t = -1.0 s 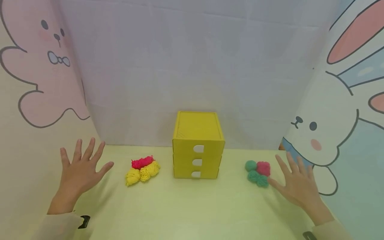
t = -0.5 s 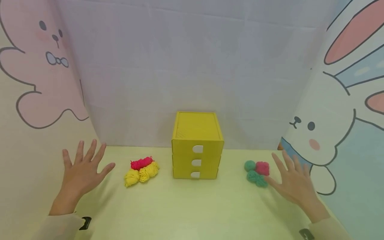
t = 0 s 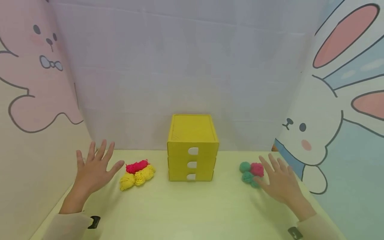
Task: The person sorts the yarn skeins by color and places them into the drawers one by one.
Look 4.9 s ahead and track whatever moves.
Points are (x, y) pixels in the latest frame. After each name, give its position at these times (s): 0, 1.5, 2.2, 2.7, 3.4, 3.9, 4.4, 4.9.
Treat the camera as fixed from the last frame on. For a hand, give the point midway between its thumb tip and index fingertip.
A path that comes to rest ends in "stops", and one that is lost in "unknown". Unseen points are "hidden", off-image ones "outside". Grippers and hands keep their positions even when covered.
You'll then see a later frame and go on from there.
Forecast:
left hand: (118, 153) (164, 130) (169, 128) (171, 126) stops
right hand: (256, 168) (209, 167) (196, 160) (194, 158) (190, 154) stops

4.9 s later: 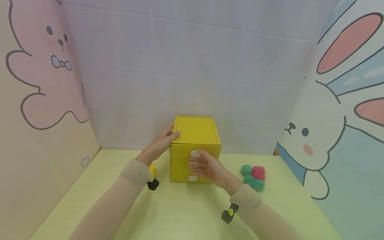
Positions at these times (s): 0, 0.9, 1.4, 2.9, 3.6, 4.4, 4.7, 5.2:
yellow top drawer with white handle: (196, 152) (196, 156) (196, 160) (197, 168) stops
right hand: (192, 155) (193, 161) (193, 165) (193, 179) (196, 181) (237, 187) (246, 184) (249, 180)

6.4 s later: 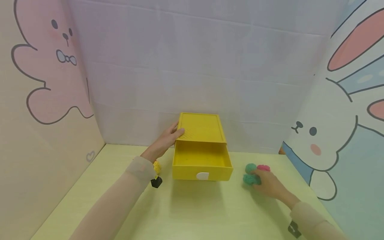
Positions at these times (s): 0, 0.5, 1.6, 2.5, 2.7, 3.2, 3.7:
oblong teal yarn skein: (252, 179) (247, 163) (206, 148) (190, 155) (189, 156) (188, 158) (187, 160)
right hand: (250, 180) (244, 164) (201, 149) (185, 157) (184, 158) (183, 158) (187, 157)

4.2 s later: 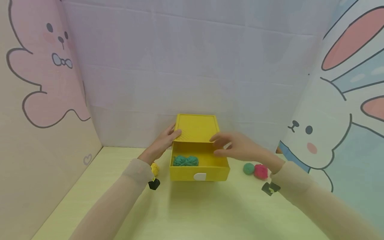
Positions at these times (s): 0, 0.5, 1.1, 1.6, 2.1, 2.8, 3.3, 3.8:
round teal yarn ball: (248, 169) (248, 169) (248, 169) (248, 169) (248, 169) (243, 172) (241, 173) (240, 169)

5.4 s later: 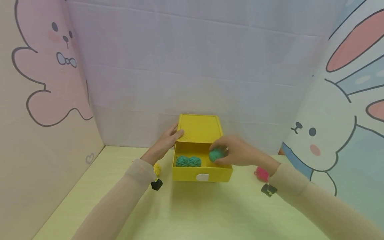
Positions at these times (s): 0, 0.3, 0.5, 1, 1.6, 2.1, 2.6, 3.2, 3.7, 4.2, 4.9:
round teal yarn ball: (217, 156) (215, 157) (213, 159) (211, 161) stops
right hand: (211, 157) (210, 159) (208, 160) (206, 163) (206, 162) (214, 153) (228, 152) (237, 170) (228, 191) (209, 190) (197, 180)

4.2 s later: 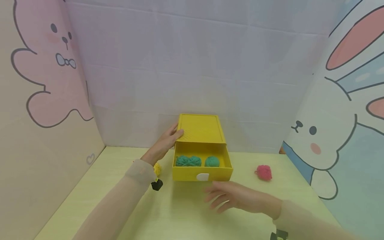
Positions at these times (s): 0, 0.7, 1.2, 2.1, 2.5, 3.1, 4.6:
yellow top drawer with white handle: (203, 168) (203, 168) (203, 166) (201, 154) (201, 152) stops
right hand: (208, 189) (197, 180) (198, 174) (196, 158) (195, 155) (195, 152) (205, 169)

